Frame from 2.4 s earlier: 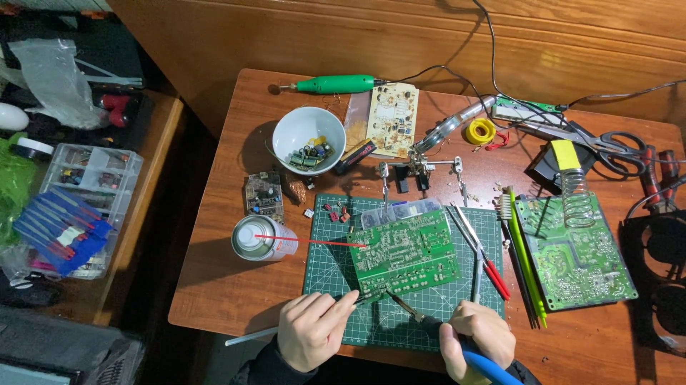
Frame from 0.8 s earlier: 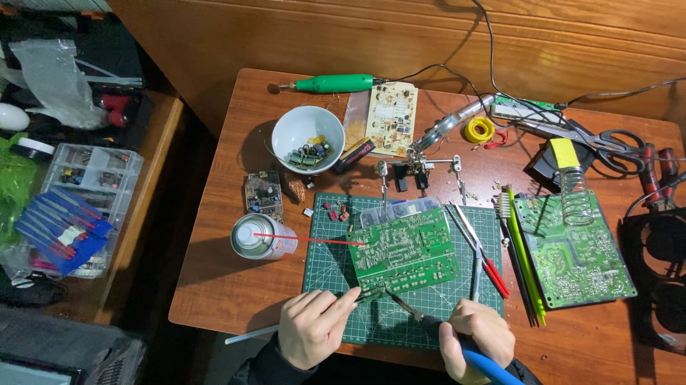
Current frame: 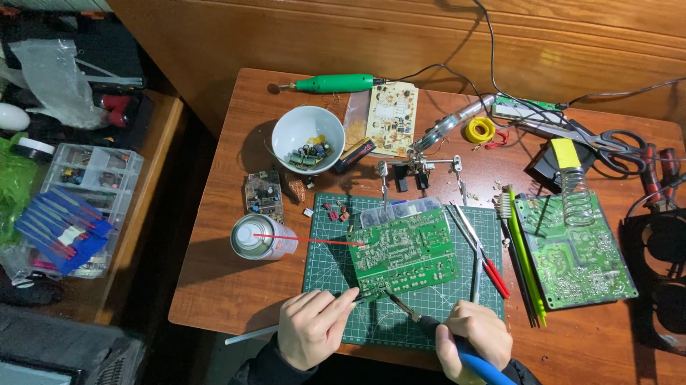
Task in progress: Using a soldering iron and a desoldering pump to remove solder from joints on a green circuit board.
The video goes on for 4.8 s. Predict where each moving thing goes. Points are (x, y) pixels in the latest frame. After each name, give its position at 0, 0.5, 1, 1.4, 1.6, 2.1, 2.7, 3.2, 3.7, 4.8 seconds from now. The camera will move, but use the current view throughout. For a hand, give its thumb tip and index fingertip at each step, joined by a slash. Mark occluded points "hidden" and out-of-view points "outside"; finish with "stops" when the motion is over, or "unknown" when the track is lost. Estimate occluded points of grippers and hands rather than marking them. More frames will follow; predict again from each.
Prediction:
blue-handled soldering iron: (438, 333) (440, 333) (437, 332) (440, 333) (439, 333) (434, 332) (440, 333) (439, 332) (439, 330) (456, 339)
left hand: (351, 303)/(356, 288) (353, 303)/(357, 290) (353, 303)/(356, 291) (354, 303)/(359, 292) (354, 303)/(358, 291) (351, 302)/(355, 289) (353, 304)/(358, 291) (353, 302)/(358, 289) (352, 303)/(354, 291) (373, 282)/(355, 286)
right hand: (440, 322)/(449, 343) (443, 322)/(452, 345) (439, 321)/(449, 342) (443, 322)/(453, 346) (442, 323)/(453, 345) (435, 323)/(445, 340) (444, 324)/(452, 344) (444, 322)/(450, 343) (443, 315)/(454, 340) (460, 327)/(465, 347)

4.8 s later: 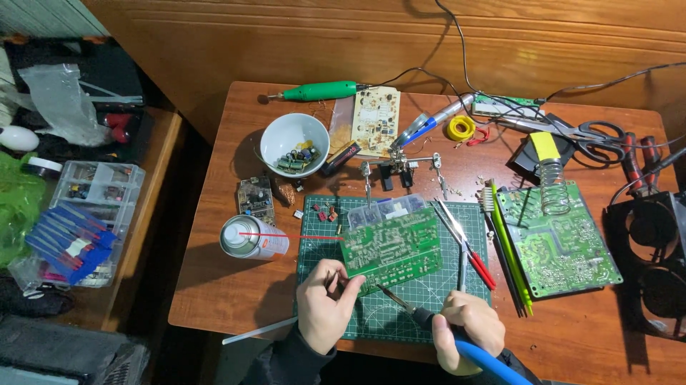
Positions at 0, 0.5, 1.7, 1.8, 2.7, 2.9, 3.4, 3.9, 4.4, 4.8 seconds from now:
blue-handled soldering iron: (434, 326) (426, 331) (424, 327) (425, 327) (428, 328) (425, 326) (428, 328) (425, 330) (421, 326) (420, 324)
black tweezers: (339, 287) (338, 298) (344, 302) (344, 302) (346, 305) (346, 305) (346, 305) (340, 292) (342, 281) (342, 281)
left hand: (362, 278)/(344, 283) (363, 280)/(339, 296) (369, 281)/(342, 299) (369, 281)/(341, 301) (369, 282)/(341, 302) (369, 282)/(342, 303) (369, 282)/(341, 303) (361, 274)/(339, 293) (363, 271)/(345, 286) (362, 271)/(345, 284)
right hand: (437, 314)/(444, 333) (426, 326)/(430, 339) (422, 320)/(432, 338) (425, 320)/(435, 341) (429, 318)/(438, 338) (427, 318)/(437, 337) (430, 320)/(438, 340) (427, 322)/(429, 337) (421, 318)/(431, 339) (420, 314)/(427, 333)

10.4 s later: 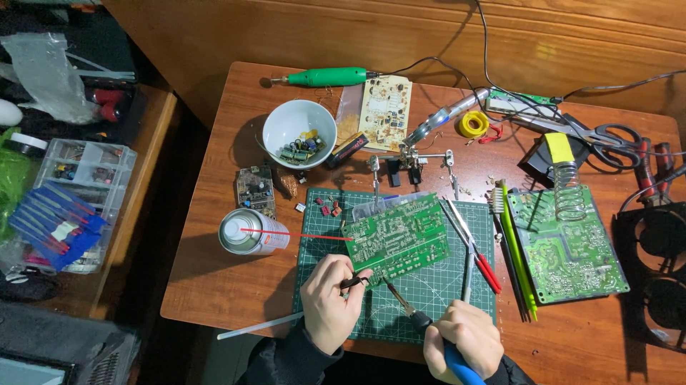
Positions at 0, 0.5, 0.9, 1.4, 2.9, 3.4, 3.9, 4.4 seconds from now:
blue-handled soldering iron: (430, 330) (436, 331) (434, 328) (434, 329) (488, 335) (482, 336) (479, 334) (469, 329)
black tweezers: (350, 281) (351, 278) (350, 279) (349, 281) (399, 306) (407, 300) (413, 296) (358, 290)
left hand: (363, 271)/(345, 290) (363, 269)/(345, 285) (368, 269)/(347, 283) (366, 272)/(345, 287) (398, 309)/(393, 305) (400, 299)/(406, 294) (400, 298)/(410, 295) (352, 290)/(353, 284)
right hand: (430, 320)/(439, 344) (437, 325)/(442, 340) (436, 319)/(441, 335) (435, 318)/(439, 336) (511, 334)/(504, 333) (500, 334)/(492, 332) (493, 329)/(489, 329) (477, 324)/(475, 327)

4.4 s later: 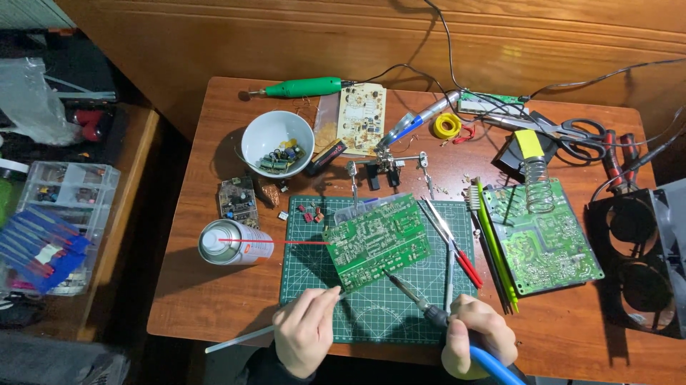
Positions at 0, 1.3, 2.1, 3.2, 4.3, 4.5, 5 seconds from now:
blue-handled soldering iron: (448, 325) (416, 319) stops
right hand: (455, 319)/(454, 323) (418, 305)/(423, 321) stops

